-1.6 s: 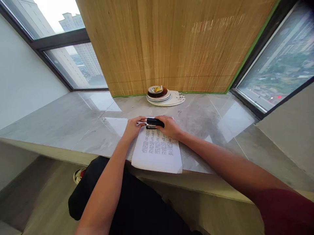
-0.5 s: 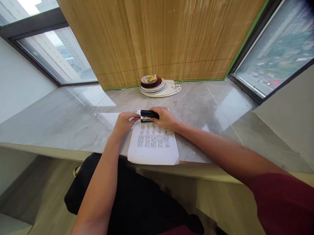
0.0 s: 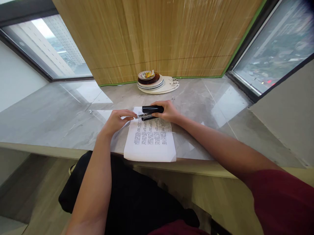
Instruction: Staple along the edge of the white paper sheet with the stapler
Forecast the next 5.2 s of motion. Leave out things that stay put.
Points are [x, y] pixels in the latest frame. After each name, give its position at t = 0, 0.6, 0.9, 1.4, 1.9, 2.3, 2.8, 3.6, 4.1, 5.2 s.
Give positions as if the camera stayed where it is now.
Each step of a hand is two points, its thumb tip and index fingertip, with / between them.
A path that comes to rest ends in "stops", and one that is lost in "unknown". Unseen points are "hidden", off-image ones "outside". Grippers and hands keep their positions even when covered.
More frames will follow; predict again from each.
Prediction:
black stapler: [152, 112] [149, 112] [165, 102] [183, 115] [182, 121] [178, 118] [175, 121] [174, 122] [178, 120] [144, 117]
white printed paper sheets: [150, 137] [150, 137] [149, 136] [151, 130] [148, 129] [151, 130] stops
left hand: [135, 117]/[138, 118] [140, 112]/[139, 108] [148, 126]/[153, 121] [161, 138]/[168, 130] [160, 137]/[165, 132] [160, 143]/[171, 135] [161, 145]/[171, 133] [161, 145]/[170, 135] [160, 145]/[170, 135] [123, 105]/[128, 107]
right hand: [152, 115]/[149, 109] [149, 115]/[147, 108] [166, 107]/[164, 101] [182, 120]/[175, 113] [180, 127]/[172, 121] [176, 123]/[168, 116] [172, 124]/[163, 120] [174, 124]/[165, 124] [175, 126]/[167, 121] [150, 121]/[153, 118]

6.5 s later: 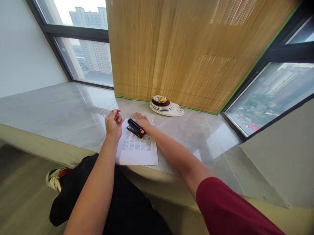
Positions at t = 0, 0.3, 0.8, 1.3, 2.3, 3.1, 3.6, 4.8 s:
black stapler: [136, 129] [136, 129] [136, 129] [164, 127] [158, 131] [154, 131] [162, 128] [158, 132]
left hand: [118, 110]/[119, 112] [120, 112]/[122, 114] [147, 136]/[149, 133] [146, 139]/[148, 131] [147, 135]/[147, 133] [142, 121]/[145, 125] [139, 123]/[142, 121] [142, 118]/[143, 114]
right hand: [134, 124]/[133, 117] [143, 123]/[139, 117] [161, 122]/[157, 122] [164, 131]/[163, 126] [170, 128]/[175, 134] [162, 133]/[156, 133] [163, 130]/[163, 126] [182, 126]/[182, 126]

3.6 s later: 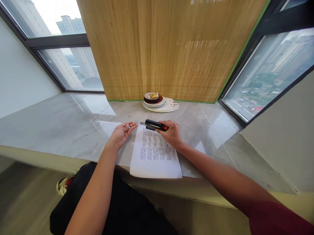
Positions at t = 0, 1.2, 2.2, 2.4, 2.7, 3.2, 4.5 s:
left hand: [131, 126]/[134, 122] [135, 119]/[136, 114] [141, 123]/[140, 125] [140, 123]/[139, 127] [142, 126]/[142, 126] [144, 130]/[144, 129] [141, 131]/[143, 132]
right hand: [156, 129]/[156, 125] [178, 121]/[178, 121] [154, 135]/[150, 125] [155, 134]/[150, 125] [155, 134]/[151, 125] [155, 134]/[151, 125] [159, 130]/[155, 123]

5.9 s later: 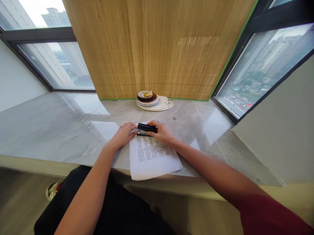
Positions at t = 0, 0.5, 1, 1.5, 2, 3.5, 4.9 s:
black stapler: [147, 129] [169, 125] [169, 134] [165, 135] [164, 137] [173, 132] [139, 131]
white printed paper sheets: [153, 152] [144, 148] [147, 146] [145, 150] stops
left hand: [136, 132]/[138, 129] [151, 144]/[153, 133] [158, 150]/[160, 137] [157, 155]/[166, 147] [157, 155]/[166, 148] [157, 156]/[165, 145] [112, 119]/[116, 129]
right hand: [148, 132]/[146, 126] [174, 125]/[170, 119] [173, 138]/[166, 132] [170, 138]/[162, 131] [169, 138]/[161, 134] [179, 131]/[176, 128] [147, 123]/[147, 122]

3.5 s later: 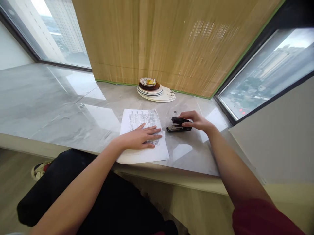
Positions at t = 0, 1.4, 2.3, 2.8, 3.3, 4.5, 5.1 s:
black stapler: [179, 124] [142, 119] [142, 119] [147, 116] [145, 119] [144, 119] [144, 116]
left hand: [154, 147]/[163, 137] [110, 101]/[114, 114] [112, 103]/[114, 112] [129, 125]/[131, 120] [134, 129]/[132, 121] [132, 116]/[130, 112] [126, 112]/[132, 114]
right hand: [180, 125]/[176, 121] [147, 113]/[146, 112] [138, 116]/[136, 113] [149, 124]/[152, 118] [149, 122]/[147, 116] [147, 121]/[147, 116] [151, 122]/[144, 122]

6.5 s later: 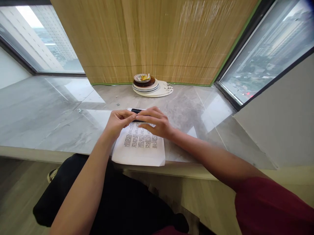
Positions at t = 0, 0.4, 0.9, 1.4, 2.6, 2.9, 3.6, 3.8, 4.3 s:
black stapler: [137, 113] [137, 113] [137, 113] [137, 113] [142, 115] stops
left hand: [137, 116]/[136, 117] [141, 119]/[140, 118] [123, 109]/[123, 103] [115, 111]/[118, 108] [118, 111]/[118, 110] [121, 111]/[120, 108] [130, 116]/[128, 110] [132, 118]/[132, 112] [131, 119]/[132, 117]
right hand: [139, 123]/[136, 119] [143, 120]/[139, 124] [168, 106]/[169, 105] [165, 102]/[166, 102] [146, 120]/[143, 109] [146, 120]/[143, 110] stops

